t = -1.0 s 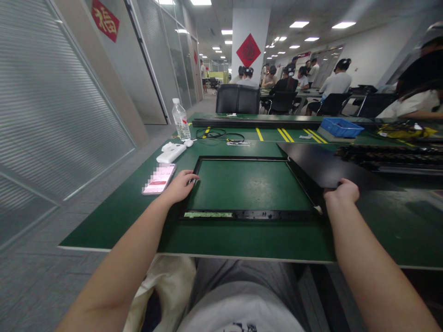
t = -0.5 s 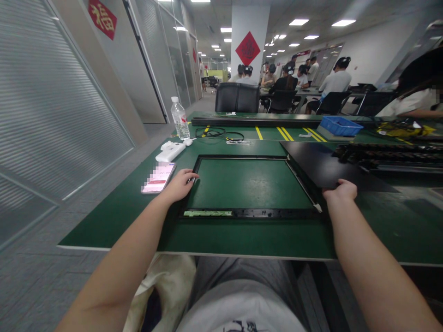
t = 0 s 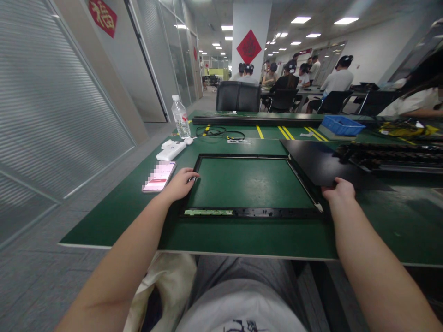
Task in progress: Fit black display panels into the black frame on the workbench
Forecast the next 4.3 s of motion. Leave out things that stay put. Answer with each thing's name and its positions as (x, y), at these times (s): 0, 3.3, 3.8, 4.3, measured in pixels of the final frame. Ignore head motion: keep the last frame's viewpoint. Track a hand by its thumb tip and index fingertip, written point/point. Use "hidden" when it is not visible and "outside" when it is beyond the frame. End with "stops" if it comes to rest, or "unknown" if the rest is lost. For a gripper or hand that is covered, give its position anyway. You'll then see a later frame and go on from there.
black display panel: (330, 162) (272, 155) (258, 168) (244, 174)
left hand: (195, 180)/(199, 179) (185, 162)/(193, 162) (185, 161)/(196, 163) (193, 167)/(197, 167)
right hand: (331, 178)/(336, 172) (330, 167)/(328, 158) unknown

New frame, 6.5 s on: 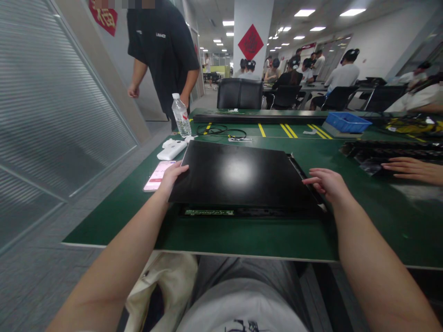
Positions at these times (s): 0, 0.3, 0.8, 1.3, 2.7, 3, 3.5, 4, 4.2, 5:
left hand: (190, 167)/(191, 163) (191, 166)/(192, 162) (188, 167)/(192, 158) (190, 167)/(189, 163) (197, 170)/(198, 165) (198, 170)/(199, 163) (195, 175)/(199, 159) (198, 175)/(196, 162) (199, 175)/(197, 162) (201, 176)/(199, 164)

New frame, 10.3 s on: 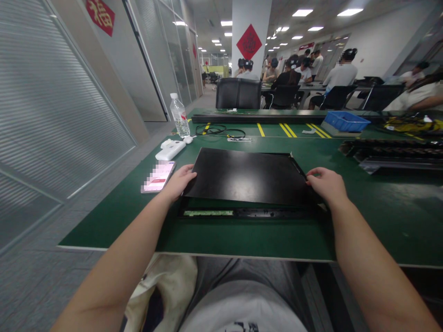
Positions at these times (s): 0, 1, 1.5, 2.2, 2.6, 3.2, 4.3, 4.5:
left hand: (199, 174)/(198, 167) (199, 175)/(198, 167) (199, 175)/(198, 168) (198, 176)/(196, 168) (198, 176)/(197, 168) (199, 176)/(197, 168) (200, 179)/(196, 176) (200, 182)/(196, 178)

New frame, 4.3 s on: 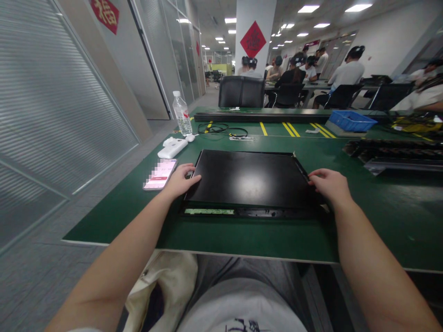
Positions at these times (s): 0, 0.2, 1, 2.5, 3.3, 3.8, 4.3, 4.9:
left hand: (201, 177)/(198, 174) (202, 180)/(198, 176) (202, 181)/(198, 177) (203, 207)/(211, 186) (207, 198)/(211, 184) (196, 180)/(200, 177) (194, 181)/(201, 177) (192, 179)/(199, 174)

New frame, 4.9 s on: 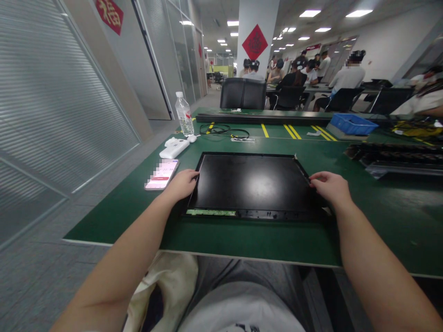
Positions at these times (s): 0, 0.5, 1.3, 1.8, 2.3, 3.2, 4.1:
left hand: (194, 179)/(200, 174) (194, 179)/(197, 168) (194, 170)/(196, 165) (201, 169)/(195, 164) (204, 168)/(201, 165) (200, 169)/(204, 162) (201, 172)/(204, 162)

